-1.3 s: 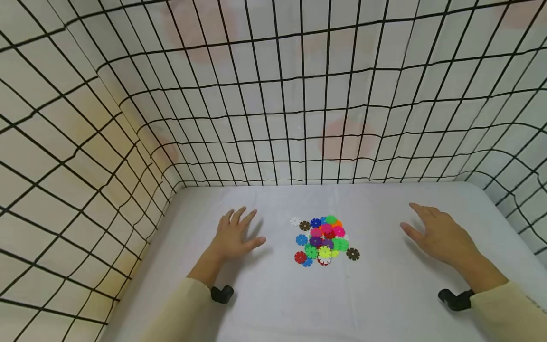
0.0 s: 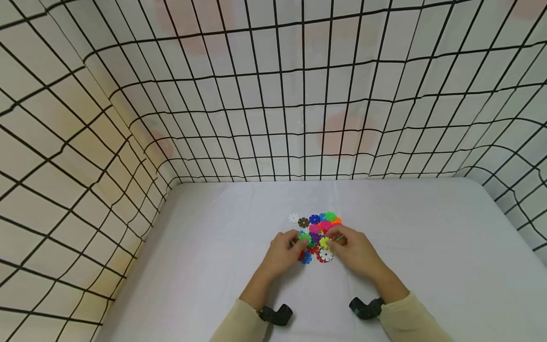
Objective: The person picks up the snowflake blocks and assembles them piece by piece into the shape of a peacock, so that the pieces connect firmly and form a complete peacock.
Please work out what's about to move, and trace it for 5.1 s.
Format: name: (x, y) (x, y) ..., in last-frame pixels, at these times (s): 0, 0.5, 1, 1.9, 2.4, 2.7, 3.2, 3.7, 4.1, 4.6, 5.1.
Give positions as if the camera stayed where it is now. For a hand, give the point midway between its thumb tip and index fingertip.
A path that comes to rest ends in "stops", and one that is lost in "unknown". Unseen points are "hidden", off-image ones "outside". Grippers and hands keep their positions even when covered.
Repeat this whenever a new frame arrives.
green snowflake block: (305, 239) (312, 244) (312, 245) (310, 238) (311, 239) (312, 241) (313, 241) (314, 239) (318, 238) (317, 239) (309, 233)
yellow snowflake block: (325, 242) (318, 238) (316, 240) (308, 226) (312, 229) (314, 231) (314, 231) (314, 229) (320, 228) (319, 231) (307, 222)
left hand: (310, 244) (313, 242) (314, 241) (313, 240) (313, 240) (314, 242) (314, 242) (317, 242) (323, 245) (322, 244) (315, 237)
right hand: (329, 240) (325, 238) (322, 238) (332, 232) (328, 232) (328, 234) (327, 235) (326, 236) (328, 229) (328, 228) (340, 248)

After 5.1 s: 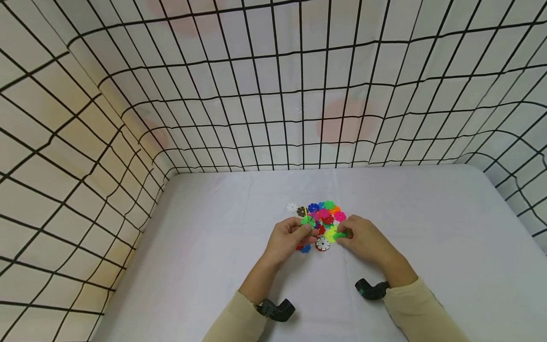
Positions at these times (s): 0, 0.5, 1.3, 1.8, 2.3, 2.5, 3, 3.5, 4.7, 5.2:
green snowflake block: (308, 223) (316, 226) (318, 229) (319, 226) (320, 226) (317, 224) (316, 225) (317, 223) (312, 219) (313, 220)
green snowflake block: (340, 235) (331, 223) (328, 225) (325, 220) (325, 218) (324, 218) (321, 217) (321, 216) (310, 210) (311, 210)
yellow snowflake block: (331, 233) (331, 233) (331, 233) (331, 233) (335, 227) (331, 223) (328, 225) (327, 223) (320, 211) (320, 212)
yellow snowflake block: hidden hidden hidden (331, 235) (331, 235) (331, 235) (331, 235) (331, 235) (325, 221) (325, 220)
right hand: (339, 238) (335, 223) (330, 227) (342, 222) (339, 227) (335, 223) stops

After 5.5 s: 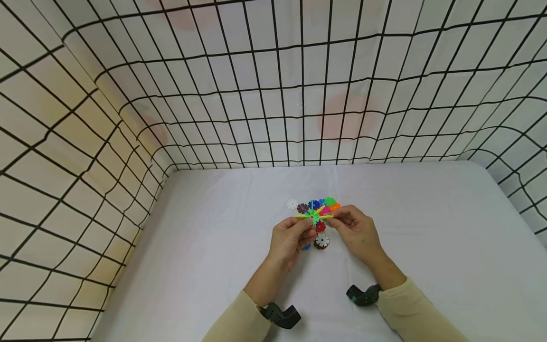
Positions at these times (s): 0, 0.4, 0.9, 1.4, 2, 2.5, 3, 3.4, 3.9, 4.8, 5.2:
green snowflake block: (314, 218) (316, 217) (313, 220) (308, 215) (313, 218) (317, 224) (318, 225) (319, 226) (320, 228) (315, 220) (315, 220)
yellow snowflake block: (301, 218) (303, 218) (301, 220) (298, 215) (302, 216) (308, 216) (310, 217) (310, 219) (312, 223) (305, 217) (304, 219)
green snowflake block: (312, 207) (315, 207) (313, 210) (309, 205) (315, 209) (323, 218) (324, 220) (325, 220) (326, 223) (319, 211) (316, 210)
yellow snowflake block: (320, 209) (323, 210) (321, 214) (317, 209) (322, 215) (328, 225) (328, 227) (328, 227) (330, 231) (326, 217) (325, 215)
yellow snowflake block: (326, 217) (326, 219) (323, 222) (319, 216) (323, 222) (323, 231) (322, 233) (325, 235) (324, 238) (324, 225) (325, 223)
white snowflake block: (322, 239) (322, 239) (322, 239) (322, 239) (324, 236) (337, 209) (335, 213) (333, 212) (332, 215) (321, 203) (317, 201)
green snowflake block: hidden hidden hidden hidden hidden (343, 228) (343, 228) (343, 228) (344, 227) (344, 226) (337, 212)
right hand: (333, 219) (332, 222) (329, 224) (327, 224) (327, 238) (341, 208) (338, 210) (338, 210) (337, 212) (345, 225) (339, 210)

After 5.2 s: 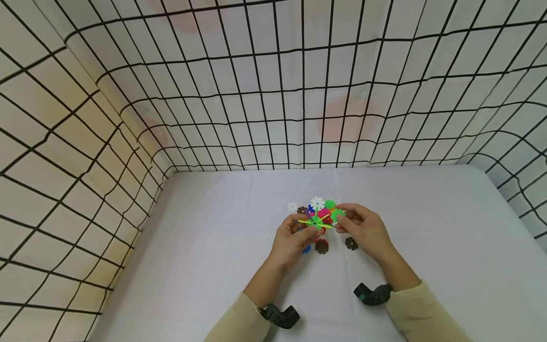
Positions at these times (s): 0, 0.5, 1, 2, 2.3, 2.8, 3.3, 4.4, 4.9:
yellow snowflake block: (304, 221) (305, 224) (306, 223) (307, 232) (303, 230) (301, 231) (295, 227) stops
purple snowflake block: (309, 214) (309, 216) (312, 217) (310, 223) (306, 222) (306, 222) (297, 219) stops
green snowflake block: (316, 213) (317, 216) (322, 218) (319, 224) (313, 220) (313, 220) hidden hidden hidden
yellow snowflake block: (325, 218) (325, 220) (328, 223) (326, 227) (322, 224) (321, 223) (312, 217) (314, 221) (312, 222)
white snowflake block: (317, 203) (318, 205) (324, 208) (318, 213) (312, 210) (312, 210) (302, 208) (305, 213) (303, 214)
green snowflake block: (337, 215) (335, 213) (335, 218) (332, 219) (328, 217) (327, 216) (317, 208) (321, 214) (318, 216)
pink snowflake block: (341, 217) (341, 217) (341, 217) (341, 217) (341, 217) (341, 216) (330, 216) (328, 222) (324, 224)
right hand: (339, 213) (339, 210) (338, 212) (335, 213) (344, 211) (346, 216) (340, 214) (333, 222) (331, 223)

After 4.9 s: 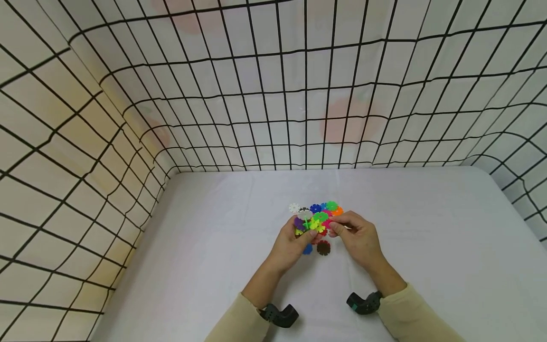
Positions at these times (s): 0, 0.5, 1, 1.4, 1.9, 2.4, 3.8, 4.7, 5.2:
green snowflake block: (308, 225) (308, 227) (306, 224) (300, 220) (302, 220) (304, 226) (308, 234) (304, 230) (297, 224)
yellow snowflake block: (298, 232) (297, 234) (296, 232) (290, 224) (291, 222) (294, 218) (312, 226) (307, 222) (300, 216)
purple snowflake block: (298, 223) (298, 226) (296, 223) (292, 217) (295, 213) (303, 214) (319, 229) (314, 226) (318, 232)
yellow snowflake block: (315, 223) (315, 226) (312, 224) (307, 216) (309, 215) (309, 230) hidden (313, 242) (306, 236)
yellow snowflake block: (319, 228) (321, 229) (319, 228) (312, 222) (313, 224) (306, 237) (309, 248) (305, 246) (298, 240)
white snowflake block: (305, 215) (305, 216) (302, 214) (300, 211) (303, 202) (313, 216) (331, 240) (327, 233) (320, 228)
green snowflake block: (320, 218) (320, 219) (318, 216) (313, 209) (317, 209) (318, 232) (323, 250) (320, 248) (313, 242)
pink snowflake block: (327, 225) (327, 227) (325, 225) (321, 220) (323, 224) (312, 244) (307, 255) (305, 255) (298, 247)
brown snowflake block: (323, 247) (323, 247) (323, 247) (323, 247) (324, 245) (335, 218) (326, 225) (323, 221) (315, 214)
left hand: (319, 224) (320, 227) (320, 225) (309, 219) (309, 218) (311, 220) (324, 234) (317, 222) (310, 218)
right hand: (333, 224) (333, 225) (332, 223) (328, 222) (325, 247) (339, 216) (331, 222) (337, 216) (326, 248)

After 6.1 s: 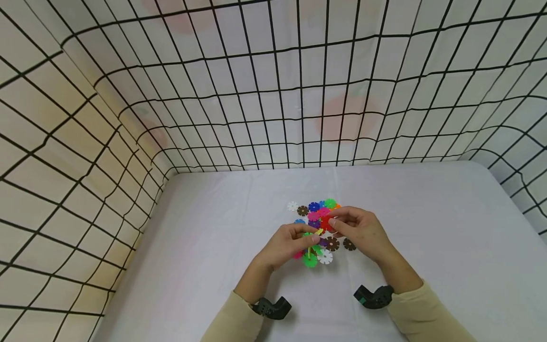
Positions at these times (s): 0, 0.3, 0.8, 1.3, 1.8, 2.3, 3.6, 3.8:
green snowflake block: (308, 237) (306, 237) (305, 236) (300, 230) (296, 224) (297, 225) (299, 229) (299, 230)
yellow snowflake block: (319, 232) (316, 232) (315, 231) (309, 220) (300, 216) (298, 216) (297, 222) (297, 223)
purple snowflake block: (323, 243) (323, 241) (323, 239) (316, 227) hidden hidden (305, 221) (305, 222)
white snowflake block: (326, 256) (322, 254) (321, 251) (324, 241) (318, 230) stops
green snowflake block: (310, 259) (307, 256) (306, 254) (313, 252) (310, 243) (314, 242) (320, 244) (319, 245)
brown snowflake block: (332, 244) (330, 241) (329, 238) (325, 225) (313, 216) stops
red snowflake block: (327, 223) (326, 225) (322, 225) (312, 213) (300, 205) (298, 207) (294, 212) (295, 213)
brown snowflake block: (350, 244) (350, 244) (350, 244) (350, 244) (348, 243) (341, 231) (331, 224) (331, 224)
left hand: (323, 236) (322, 236) (323, 235) (315, 224) (311, 219) (314, 221) (319, 228) (318, 230)
right hand: (332, 220) (330, 222) (327, 223) (336, 217) (349, 242) (345, 232) (335, 225) (335, 227)

